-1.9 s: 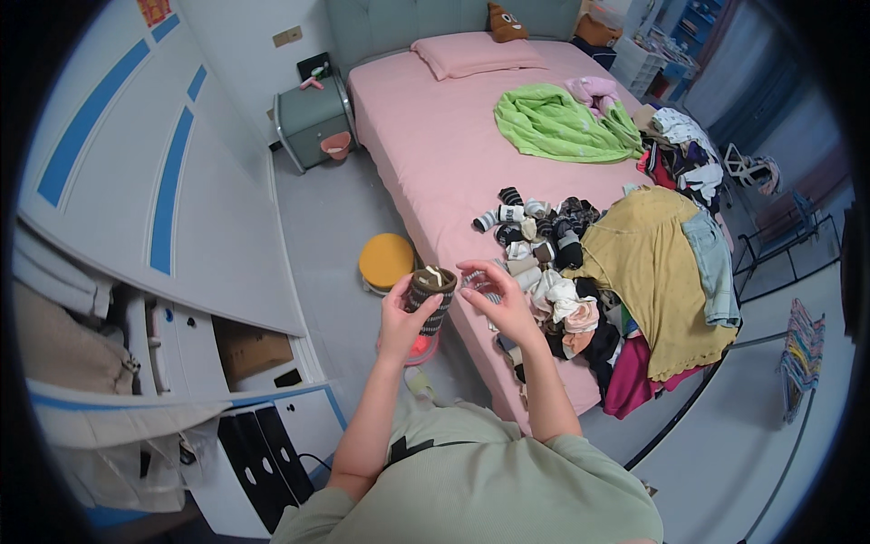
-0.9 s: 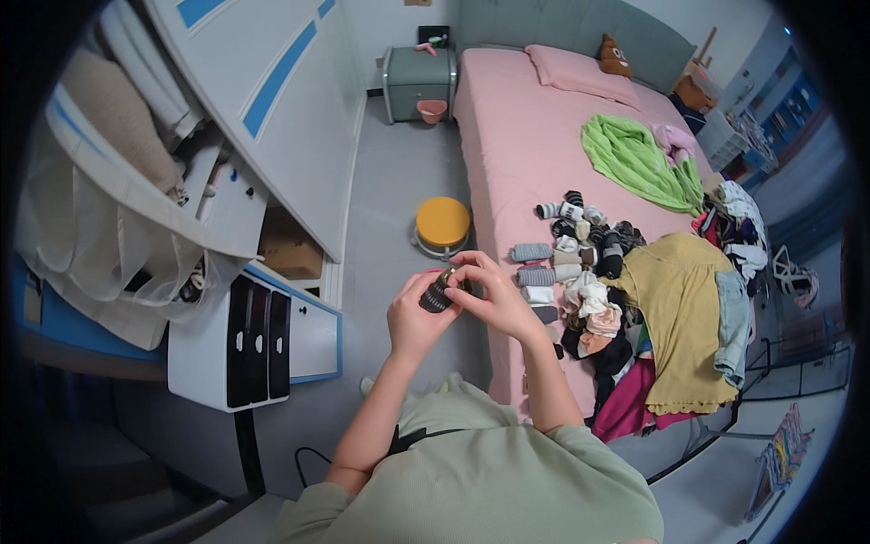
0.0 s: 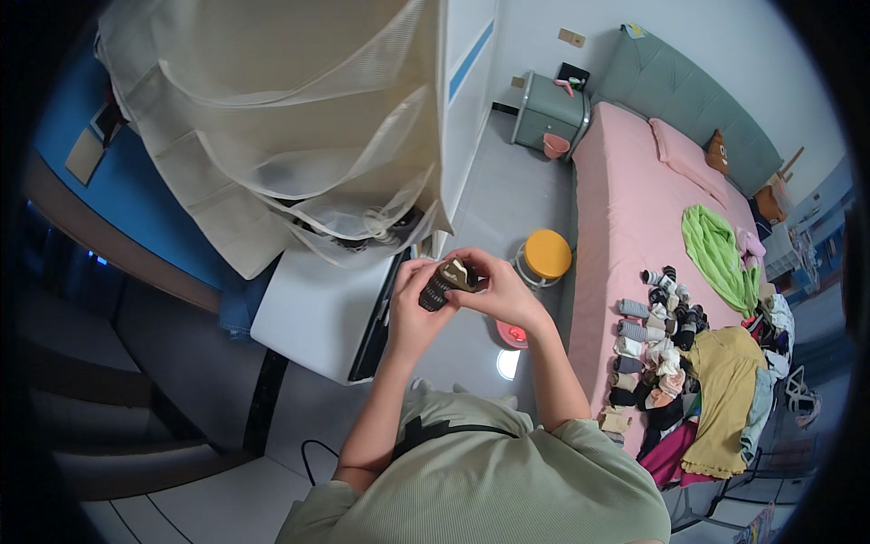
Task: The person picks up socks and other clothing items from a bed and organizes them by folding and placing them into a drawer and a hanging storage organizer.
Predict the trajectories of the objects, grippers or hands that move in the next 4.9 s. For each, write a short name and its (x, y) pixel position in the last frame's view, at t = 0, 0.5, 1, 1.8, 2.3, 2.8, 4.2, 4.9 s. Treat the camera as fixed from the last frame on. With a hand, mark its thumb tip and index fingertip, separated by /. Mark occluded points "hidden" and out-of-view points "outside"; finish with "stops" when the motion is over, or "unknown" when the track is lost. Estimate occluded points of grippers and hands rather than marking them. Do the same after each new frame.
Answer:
dark striped rolled socks with olive cuff: (444, 284) (383, 231) (336, 200) hidden hidden hidden hidden hidden
beige hanging organizer with mesh pockets: (306, 129) (293, 132) (293, 125) (287, 131) (273, 135) (276, 141) stops
left hand: (455, 295)/(443, 263) (342, 235)/(343, 240) (347, 228)/(350, 236) (350, 223)/(338, 202) (344, 229)/(327, 203) (357, 264)/(358, 253) (642, 322)/(643, 319) (648, 282)/(649, 284)
right hand: (453, 296)/(452, 262) (393, 241)/(404, 207) (337, 207)/(346, 180) (309, 197)/(310, 186) (323, 212)/(323, 205) (380, 257)/(370, 242) (651, 330)/(648, 317) (656, 301)/(657, 292)

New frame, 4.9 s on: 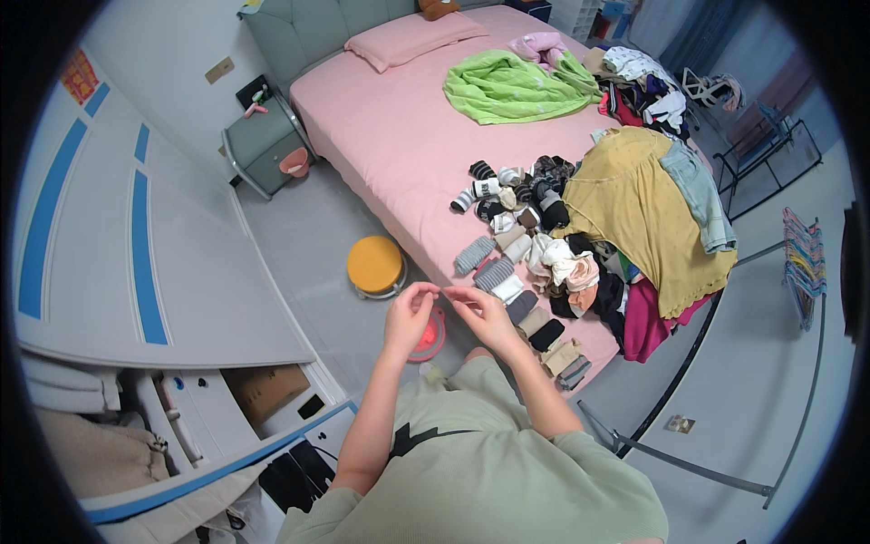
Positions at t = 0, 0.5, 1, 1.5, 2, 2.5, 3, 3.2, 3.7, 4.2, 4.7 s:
white rolled socks with black lettering: (487, 188) (487, 188) (487, 188) (487, 188) (481, 191) (488, 186) (484, 185) (475, 195) (438, 241) (413, 283) (457, 343)
left hand: (429, 293)/(434, 289) (447, 262)/(451, 261) (472, 234)/(477, 231) (475, 225)/(473, 220) (468, 216)/(459, 203) (476, 199)/(471, 196) (467, 196)/(463, 195) (460, 208)/(452, 203) (425, 260)/(417, 242) (397, 302)/(389, 282) (443, 362)/(427, 343)
right hand: (457, 305)/(450, 288) (474, 269)/(468, 259) (492, 235)/(486, 228) (496, 219)/(493, 212) (489, 205)/(494, 196) (494, 203)/(499, 197) (493, 201)/(500, 195) (485, 209)/(492, 203) (457, 243)/(462, 232) (431, 291)/(433, 255) (474, 341)/(465, 302)

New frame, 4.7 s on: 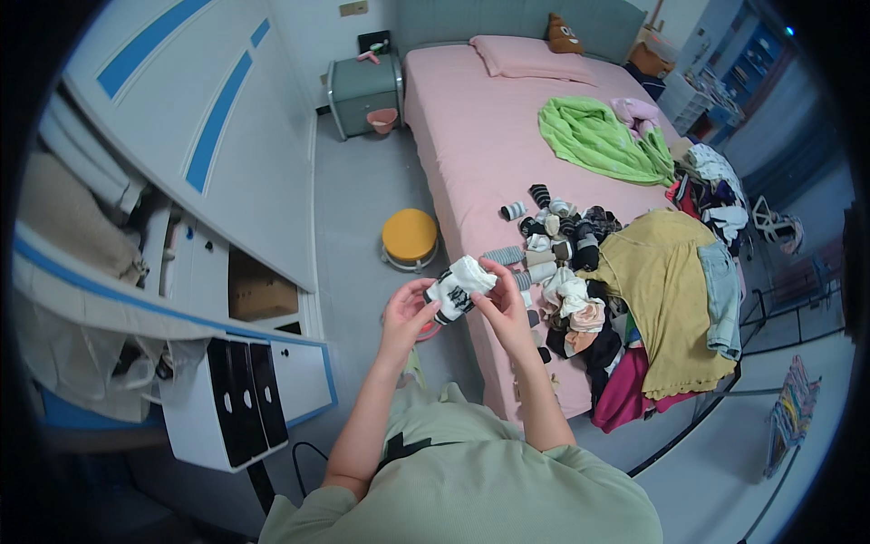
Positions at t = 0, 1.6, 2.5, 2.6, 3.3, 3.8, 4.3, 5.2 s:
white rolled socks with black lettering: (458, 288) (229, 380) (150, 361) (150, 358) (152, 325) (145, 325) (158, 337) (158, 337)
beige hanging organizer with mesh pockets: (102, 354) (102, 354) (93, 324) (92, 323) (94, 328) (91, 331) (84, 341) (81, 344)
left hand: (437, 302)/(432, 281) (208, 399)/(201, 381) (159, 359)/(169, 364) (159, 360)/(169, 365) (166, 367)/(171, 367) (164, 359)/(159, 349) (182, 374)/(163, 358) (227, 374)/(222, 364)
right hand: (473, 296)/(481, 261) (217, 398)/(216, 367) (144, 386)/(127, 358) (144, 383)/(128, 355) (138, 343)/(135, 325) (140, 356)/(143, 341) (148, 368)/(147, 352) (228, 359)/(218, 347)

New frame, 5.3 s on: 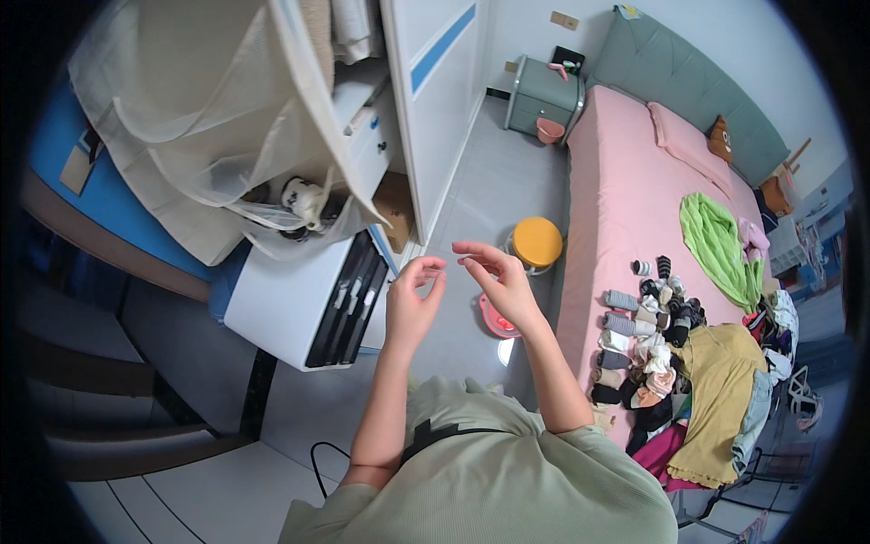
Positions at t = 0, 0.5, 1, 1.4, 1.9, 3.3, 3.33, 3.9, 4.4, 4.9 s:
brown and gray rolled socks with white stripe: (662, 321) (662, 321) (662, 321) (662, 321) (662, 321) (656, 323) (656, 324) (671, 319) (690, 284) (677, 260)
left hand: (442, 276)/(440, 264) (574, 308)/(574, 299) (613, 291)/(614, 286) (624, 270)/(625, 268) (630, 274)/(631, 275) (642, 326)/(643, 318) (643, 326)/(643, 318) (658, 322)/(657, 314) (672, 297)/(669, 289) (650, 252)/(650, 253)
right hand: (469, 263)/(458, 245) (597, 306)/(592, 289) (627, 305)/(625, 291) (633, 290)/(634, 277) (643, 289)/(644, 281) (647, 328)/(646, 340) (648, 328)/(646, 340) (664, 326)/(662, 333) (681, 295)/(690, 295) (672, 275)/(678, 264)

